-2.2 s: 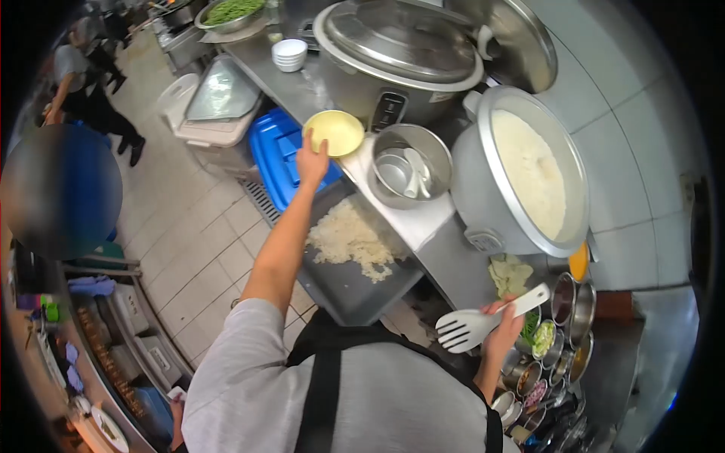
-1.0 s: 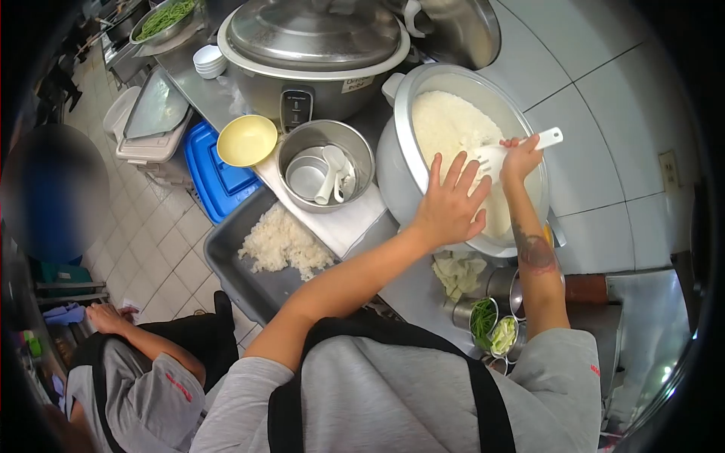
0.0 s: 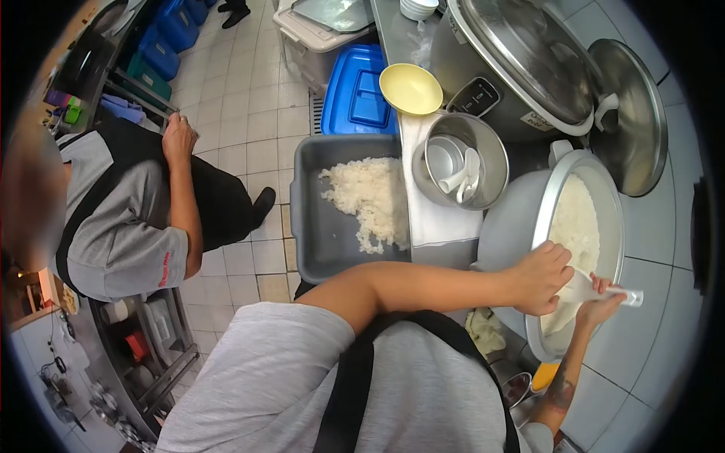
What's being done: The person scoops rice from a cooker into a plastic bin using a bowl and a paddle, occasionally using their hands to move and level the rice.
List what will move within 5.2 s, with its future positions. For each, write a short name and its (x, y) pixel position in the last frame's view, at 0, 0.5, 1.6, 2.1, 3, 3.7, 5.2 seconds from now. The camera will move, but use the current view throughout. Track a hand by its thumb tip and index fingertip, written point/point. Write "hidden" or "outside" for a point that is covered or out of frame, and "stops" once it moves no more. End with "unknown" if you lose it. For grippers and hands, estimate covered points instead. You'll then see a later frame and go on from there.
white slotted rice paddle: (595, 291) (609, 214) (611, 205) (604, 271) (598, 220) (629, 194) (610, 223)
right hand: (628, 293)/(610, 285) (645, 216)/(630, 206) (643, 203)/(625, 197) (631, 275)/(611, 267) (632, 219)/(611, 212) (653, 194)/(631, 187) (635, 225)/(617, 217)

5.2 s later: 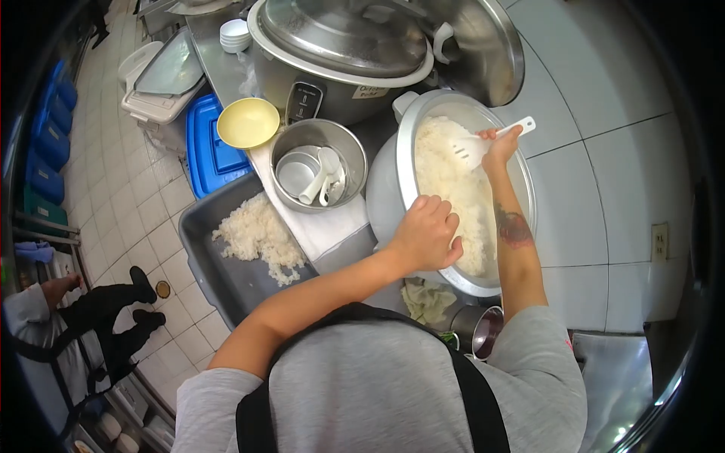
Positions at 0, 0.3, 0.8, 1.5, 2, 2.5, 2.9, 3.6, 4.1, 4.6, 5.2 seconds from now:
yellow bowl: (248, 122) (248, 122) (248, 122) (248, 122) (232, 122) (324, 131) (516, 193) (496, 241) (474, 225) (467, 225) (494, 230)
white slotted rice paddle: (491, 140) (494, 166) (466, 123) (514, 121) (491, 128) stops
left hand: (455, 240)/(446, 230) (455, 241)/(445, 231) (454, 240)/(447, 230) (388, 196)/(384, 183) (238, 154)/(229, 147) (312, 205)/(302, 192) (447, 232)/(453, 182) (467, 201)/(461, 174) (464, 200)/(461, 175) (463, 194)/(457, 175) (254, 256)/(237, 245)
right hand: (519, 128)/(495, 132) (516, 143)/(492, 158) (497, 99)/(473, 107) (545, 109)/(522, 114) (513, 116)/(496, 121) (490, 164)/(462, 131) (527, 205)/(533, 181) (507, 244)/(502, 229) (485, 215)/(469, 201) (474, 214)/(452, 204) (521, 215)/(500, 202)

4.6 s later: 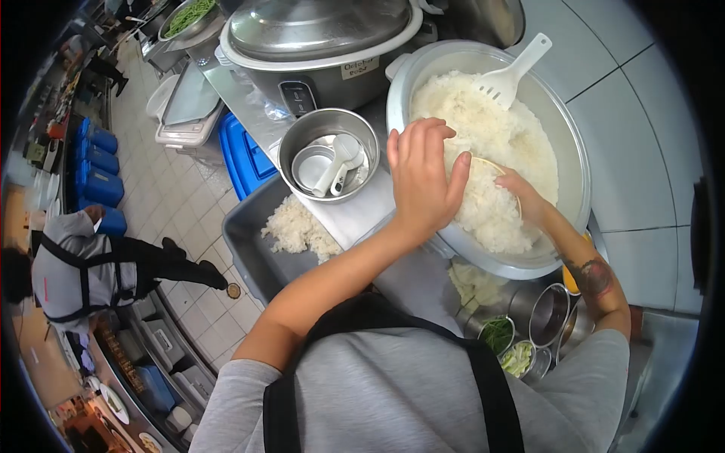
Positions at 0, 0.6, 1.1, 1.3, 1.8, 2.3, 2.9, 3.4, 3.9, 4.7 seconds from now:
yellow bowl: (494, 193) (535, 194) (520, 163) (460, 209) (281, 248) (522, 153) (479, 152) (454, 136) (466, 173) (541, 152)
gray plastic bin: (283, 238) (283, 238) (296, 248) (289, 252) (282, 253) (301, 243) (291, 236) (291, 236) (291, 236) (301, 243)
left hand: (463, 157)/(450, 135) (280, 254)/(262, 246) (265, 290)/(252, 287) (253, 298)/(243, 295) (245, 295)/(235, 292) (269, 278)/(257, 272) (430, 148)/(406, 109) (419, 136)/(410, 110) (415, 137)/(409, 115) (270, 278)/(259, 279)
right hand: (497, 179)/(473, 170) (562, 172)/(536, 158) (555, 177)/(532, 146) (474, 229)/(456, 189) (266, 270)/(287, 242) (506, 159)/(536, 148) (484, 143)/(484, 129) (465, 114)/(444, 114) (486, 159)/(458, 159) (574, 167)/(552, 137)

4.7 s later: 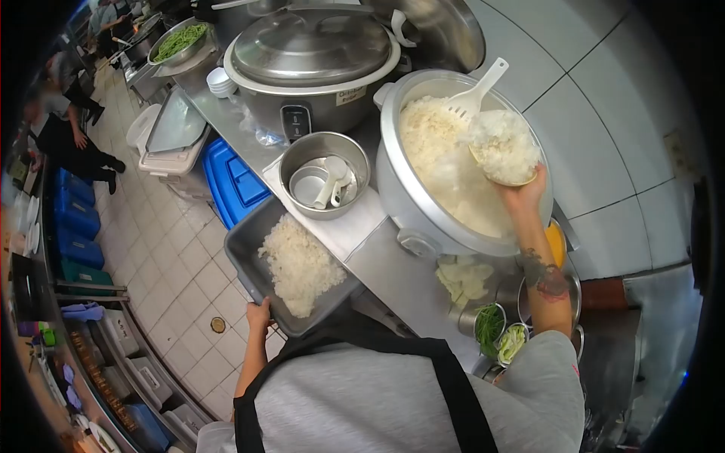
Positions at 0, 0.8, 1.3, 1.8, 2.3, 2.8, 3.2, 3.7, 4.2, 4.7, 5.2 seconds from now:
yellow bowl: (505, 153) (304, 261) (277, 270) (273, 281) (256, 276) (519, 167) (485, 142) (471, 141) (436, 134) (441, 169) (470, 195)
gray plastic bin: (292, 265) (275, 278) (281, 274) (282, 274) (282, 267) (290, 268) (289, 257) stops
left hand: (267, 298)/(255, 301) (245, 324)/(242, 325) (247, 323)/(244, 324) (252, 319)/(247, 321) (254, 308)/(248, 310) (264, 300)/(247, 294) (393, 174)/(369, 146) (416, 147)/(396, 122) (413, 148)/(399, 121) (407, 155)/(399, 123) (406, 155)/(394, 125)
right hand: (533, 158)/(513, 139) (326, 246)/(317, 237) (278, 290)/(270, 273) (280, 305)/(266, 279) (268, 295)/(257, 257) (513, 179)/(536, 151) (482, 140)/(494, 133) (473, 135)/(477, 135) (440, 130)/(440, 124) (463, 186)/(443, 159) (480, 197)/(475, 185)

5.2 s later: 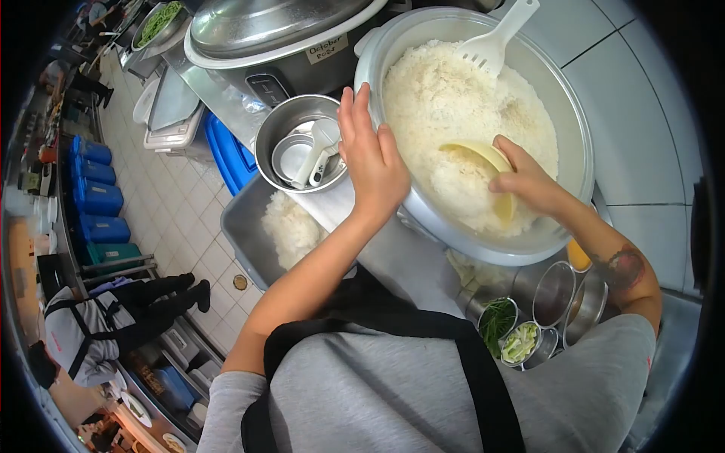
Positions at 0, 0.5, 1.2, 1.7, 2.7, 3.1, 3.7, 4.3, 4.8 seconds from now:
yellow bowl: (479, 181) (434, 145) (478, 142) (400, 216) (283, 267) (295, 213) (301, 247) (289, 256) (295, 263)
left hand: (383, 129)/(365, 89) (380, 130)/(369, 91) (343, 183)/(325, 148) (268, 276)/(246, 267) (261, 291)/(247, 286) (257, 281)/(248, 274) (258, 284)/(249, 277) (260, 279)/(250, 271) (265, 272)/(260, 260)
right hand: (491, 188)/(489, 167) (441, 116)/(423, 120) (511, 132)/(479, 119) (394, 224)/(372, 195) (283, 284)/(267, 271) (277, 235)/(282, 204) (288, 275)/(278, 246) (284, 277)/(270, 253) (291, 281)/(290, 258)

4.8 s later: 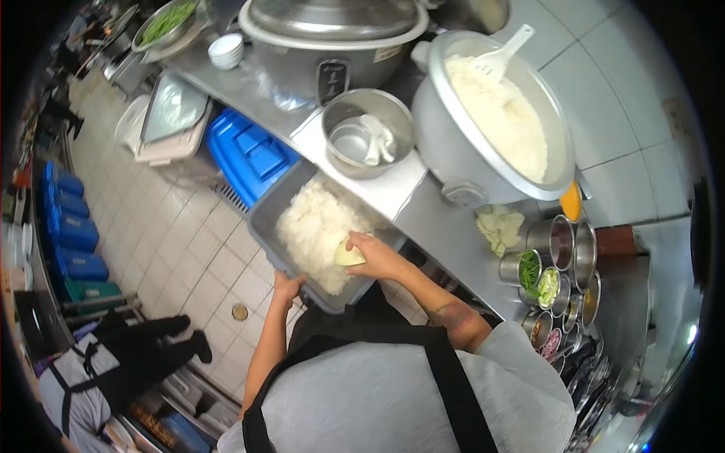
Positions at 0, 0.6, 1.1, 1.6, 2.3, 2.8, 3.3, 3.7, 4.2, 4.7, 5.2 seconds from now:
yellow bowl: (350, 251) (378, 215) (378, 215) (378, 215) (378, 215) (378, 215) (378, 215) (378, 215) hidden hidden hidden
white slotted rice paddle: (502, 54) (499, 57) (498, 58) (510, 96) (524, 125) (514, 62) (510, 85) (514, 107) (485, 57) (498, 91) (510, 75)
gray plastic bin: (323, 236) (337, 231) (341, 215) stops
left hand: (305, 275)/(295, 264) (318, 258)/(289, 256) (528, 174)/(526, 159) (527, 168)/(518, 162) (523, 168)/(516, 164) (522, 169)/(516, 165) (522, 168)/(517, 165) (523, 168)/(519, 157) (449, 90)/(442, 63) stops
right hand: (359, 265)/(355, 242) (511, 43)/(511, 46) (513, 36)/(507, 40) (524, 71)/(520, 77) (531, 95)/(525, 99) (532, 42)/(527, 44) (525, 63)/(519, 67) (525, 80)/(519, 89) (511, 33)/(500, 37) (516, 65)/(504, 74) (526, 46)/(516, 54)

